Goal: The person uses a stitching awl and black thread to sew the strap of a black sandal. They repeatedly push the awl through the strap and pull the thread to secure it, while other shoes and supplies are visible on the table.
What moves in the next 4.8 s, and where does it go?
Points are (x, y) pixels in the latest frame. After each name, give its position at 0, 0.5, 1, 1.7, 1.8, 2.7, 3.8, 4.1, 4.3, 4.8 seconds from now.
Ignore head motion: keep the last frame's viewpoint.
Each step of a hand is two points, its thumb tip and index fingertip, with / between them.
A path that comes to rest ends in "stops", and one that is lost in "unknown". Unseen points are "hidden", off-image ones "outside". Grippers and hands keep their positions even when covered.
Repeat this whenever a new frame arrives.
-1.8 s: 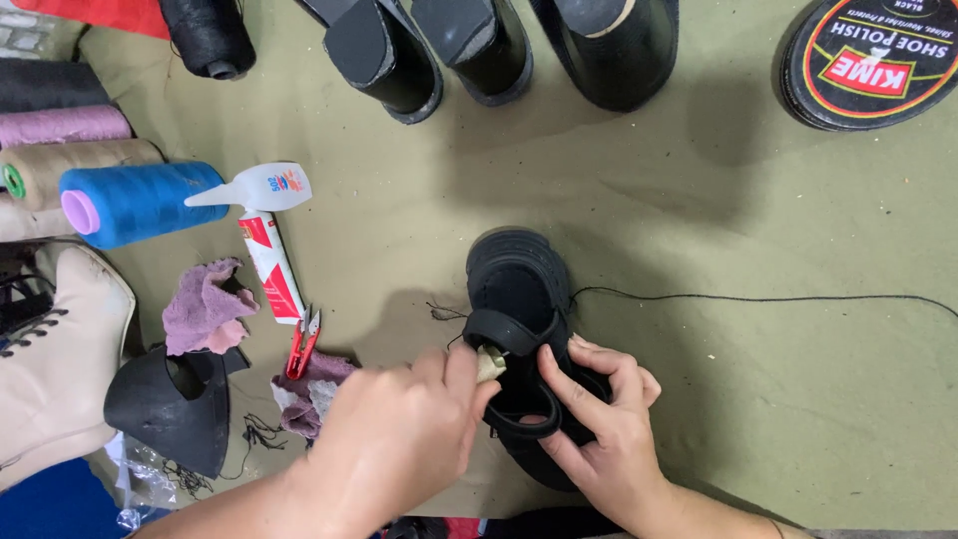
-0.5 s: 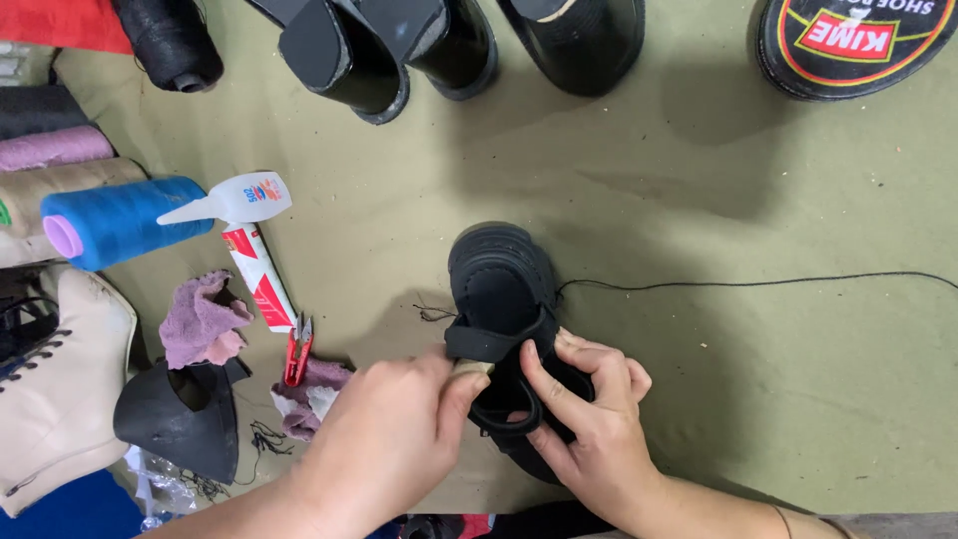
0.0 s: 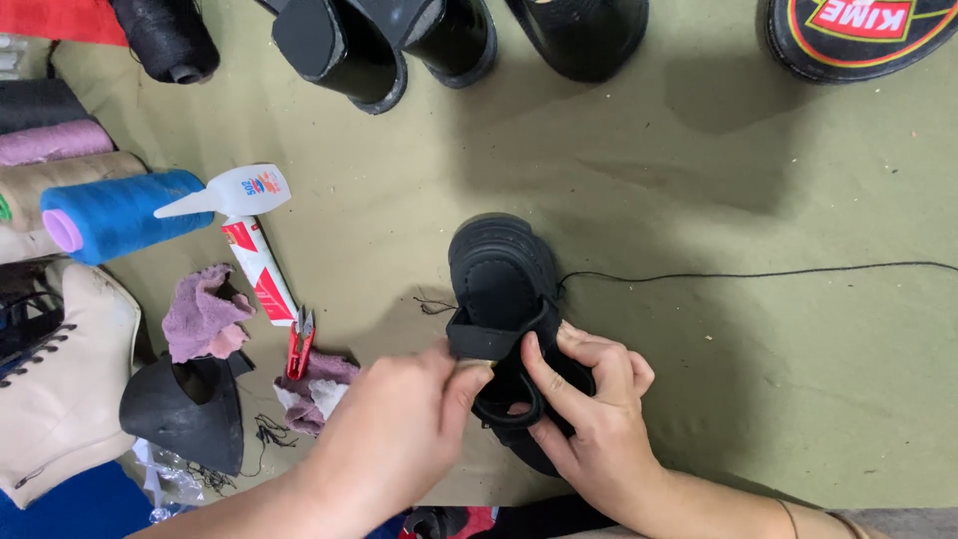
black strap sandal: (512, 332) (514, 334) (516, 334) (516, 330) (518, 332) (391, 465) (380, 444) stops
wooden-handled stitching awl: (473, 364) (482, 366) (493, 367) (492, 359) (488, 360) (364, 449) (357, 418) stops
left hand: (483, 371)/(453, 388) (492, 378)/(445, 377) (501, 375)/(454, 387) (498, 376)/(457, 380) (495, 376)/(455, 378) (372, 448)/(355, 457) (353, 435)/(381, 404) (354, 427)/(371, 413) stops
right hand: (526, 396)/(527, 344) (531, 398)/(528, 344) (534, 398)/(532, 343) (541, 400)/(530, 345) (540, 401)/(529, 348) outside (421, 537)/(391, 499) (417, 530)/(384, 495) stops

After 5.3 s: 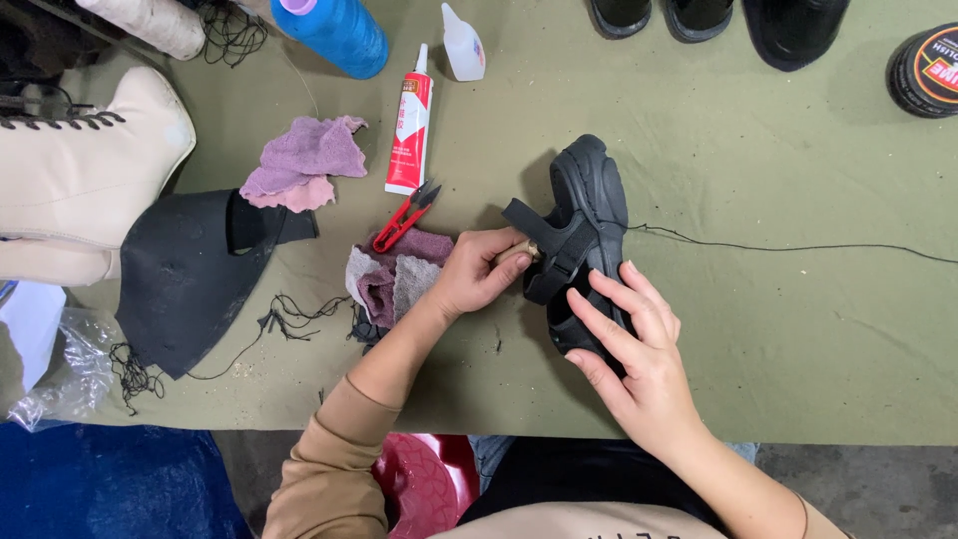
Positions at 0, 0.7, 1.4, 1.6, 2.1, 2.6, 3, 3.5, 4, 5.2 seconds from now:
black strap sandal: (585, 249) (587, 250) (587, 252) (587, 251) (673, 244) (697, 216) (696, 213) (688, 209) (678, 203) (684, 219)
wooden-handled stitching awl: (518, 253) (519, 253) (518, 254) (518, 254) (649, 223) (689, 213) (694, 214) (680, 219) (657, 228) (681, 198)
left hand: (526, 255)/(526, 259) (527, 256)/(524, 261) (527, 255)/(522, 262) (528, 256)/(523, 262) (604, 240)/(615, 215) (668, 220)/(663, 198) (668, 206)/(655, 203) (664, 215)/(649, 220) (657, 241)/(634, 228) (628, 210)/(656, 182)
right hand: (574, 352)/(574, 301) (575, 352)/(575, 301) (575, 354)/(575, 303) (577, 352)/(576, 302) (686, 298)/(719, 260) (677, 308)/(702, 232) (689, 285)/(709, 225) (693, 274)/(704, 222) (693, 266)/(696, 217) (668, 290)/(715, 223)

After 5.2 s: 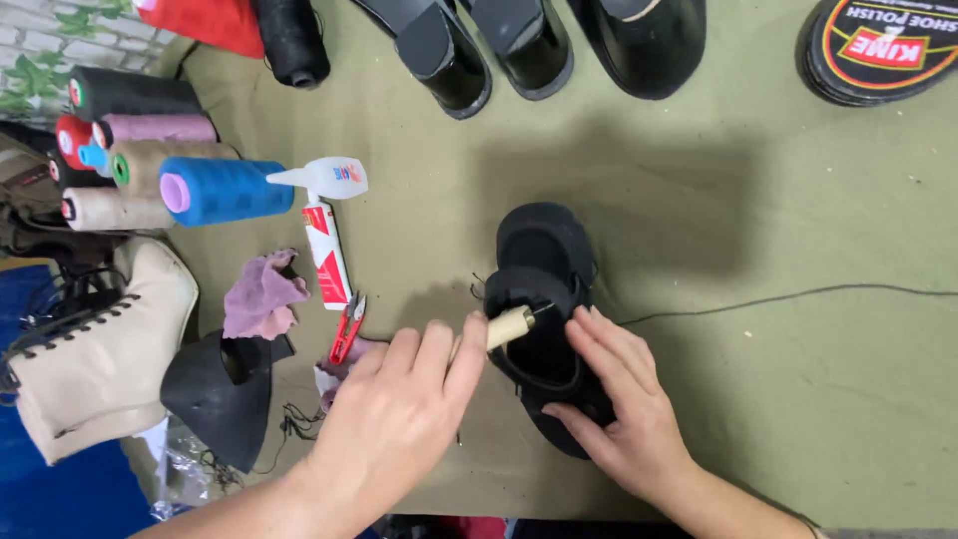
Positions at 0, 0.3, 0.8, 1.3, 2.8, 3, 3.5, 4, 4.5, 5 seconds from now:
black strap sandal: (549, 322) (549, 330) (552, 322) (550, 299) (552, 293) (550, 316) (471, 329) (457, 343) (462, 330) (474, 322)
wooden-handled stitching awl: (507, 326) (501, 332) (517, 318) (522, 312) (516, 299) (478, 335) (401, 333) (397, 335) (409, 321) (414, 307)
black sewing thread: (786, 295) (786, 295) (786, 295) (786, 295) (786, 295) (786, 295) (786, 295) (633, 266) (626, 149) (634, 167)
left hand: (443, 361)/(472, 320) (461, 372)/(480, 327) (489, 323)/(481, 310) (523, 319)/(498, 340) (530, 312)/(500, 326) (509, 366)/(476, 353) (433, 350)/(430, 335) (419, 347)/(424, 346) (406, 326)/(429, 319) (418, 315)/(416, 312)
right hand: (549, 402)/(576, 327) (544, 404)/(596, 320) (546, 393)/(586, 325) (556, 367)/(579, 309) (543, 377)/(576, 309) (584, 409)/(597, 335) (510, 351)/(503, 263) (536, 318)/(534, 325) (489, 229)/(486, 247) (485, 239)/(481, 258)

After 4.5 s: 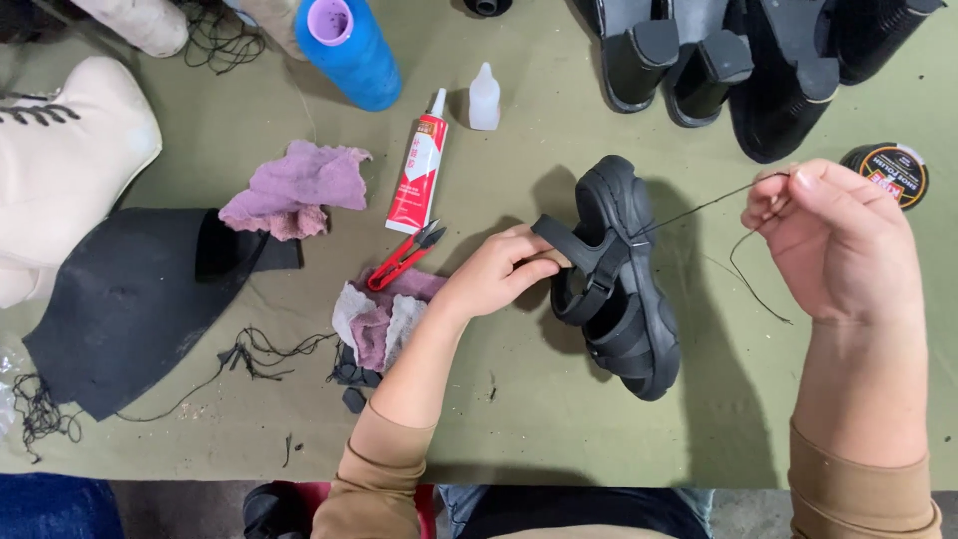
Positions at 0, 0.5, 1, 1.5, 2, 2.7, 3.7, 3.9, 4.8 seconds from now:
black strap sandal: (620, 277) (623, 274) (624, 274) (628, 271) (621, 272) (641, 287) stops
wooden-handled stitching awl: (551, 259) (551, 249) (553, 250) (563, 248) (557, 247) (573, 262) stops
black sewing thread: (741, 189) (747, 202) (727, 217) (704, 240) (775, 196) (815, 248) (878, 210) (858, 227) (723, 242)
left hand: (554, 261)/(568, 263) (556, 257)/(549, 255) (558, 255)/(547, 252) (565, 250)/(566, 247) (562, 251)/(565, 241) (578, 269)/(579, 261) stops
right hand: (795, 181)/(787, 193) (819, 182)/(803, 196) (764, 193)/(756, 184) (692, 243)/(718, 244) (835, 204)/(849, 185) outside outside outside (822, 273)/(807, 261)

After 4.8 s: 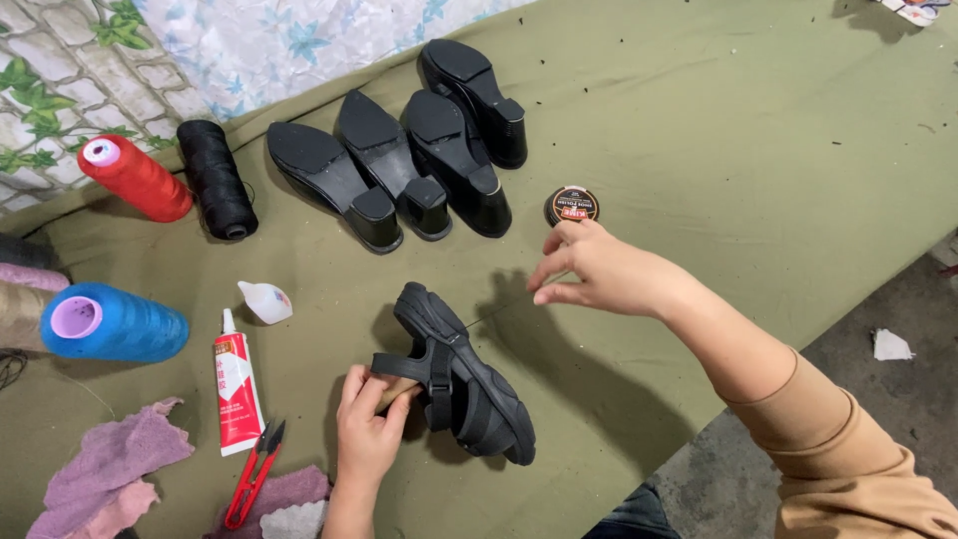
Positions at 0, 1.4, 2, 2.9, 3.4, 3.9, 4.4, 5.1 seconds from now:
black strap sandal: (458, 376) (457, 376) (454, 371) (455, 371) (456, 370) (454, 369) (434, 367) (462, 348)
wooden-handled stitching awl: (395, 389) (393, 390) (395, 382) (396, 382) (396, 381) (398, 380) (394, 374) (428, 358)
black sewing thread: (509, 301) (484, 287) (415, 334) (393, 371) (385, 367) (400, 359) (385, 358) hidden
left hand: (407, 391)/(403, 375) (402, 393)/(400, 381) (405, 383)/(398, 377) (406, 382)/(395, 382) (405, 383)/(393, 384) (405, 383)/(400, 371) (403, 380)/(394, 362) (434, 373)/(419, 368)
right hand: (537, 300)/(532, 294) (506, 236)/(504, 240) (469, 308)/(471, 279) (463, 344)/(461, 321) (458, 350)/(456, 326) (473, 340)/(466, 342) (446, 359)/(451, 329) (473, 328)/(460, 310)

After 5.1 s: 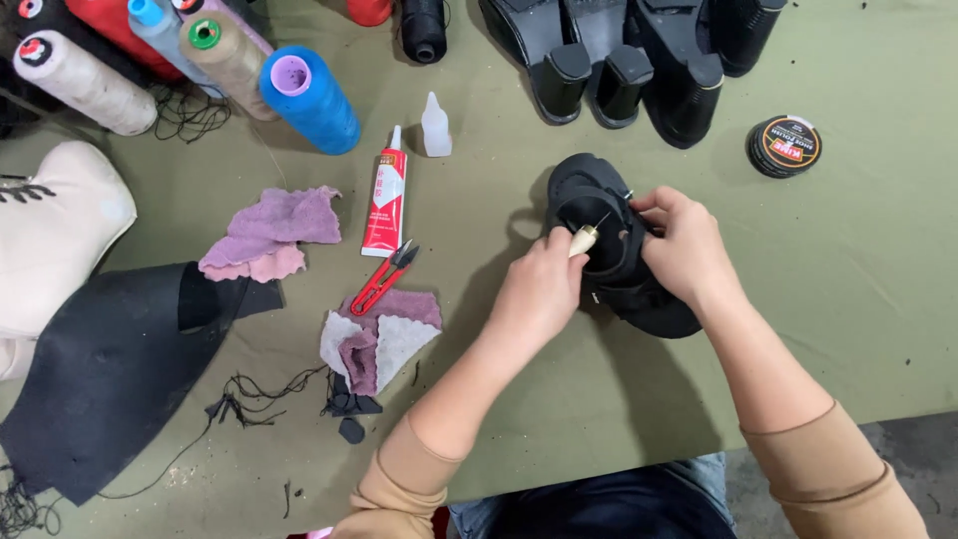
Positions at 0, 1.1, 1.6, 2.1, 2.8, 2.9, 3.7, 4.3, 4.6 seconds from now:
black strap sandal: (614, 247) (616, 259) (625, 265) (623, 246) (619, 217) (610, 216) (584, 218) stops
wooden-handled stitching awl: (581, 241) (576, 305) (587, 317) (594, 287) (596, 255) (588, 252) (566, 251) stops
left hand: (583, 258)/(566, 249) (589, 308)/(572, 301) (607, 319)/(586, 312) (615, 291)/(601, 299) (612, 268)/(580, 268) (604, 266)/(575, 271) (582, 263)/(562, 276) (580, 265)/(558, 278) (579, 260)/(571, 283)
right hand: (635, 231)/(629, 208) (658, 265)/(655, 247) (668, 267)/(661, 251) (662, 244)/(664, 231) (651, 217)/(656, 202) (641, 215)/(647, 198) (614, 210)/(618, 195) stops

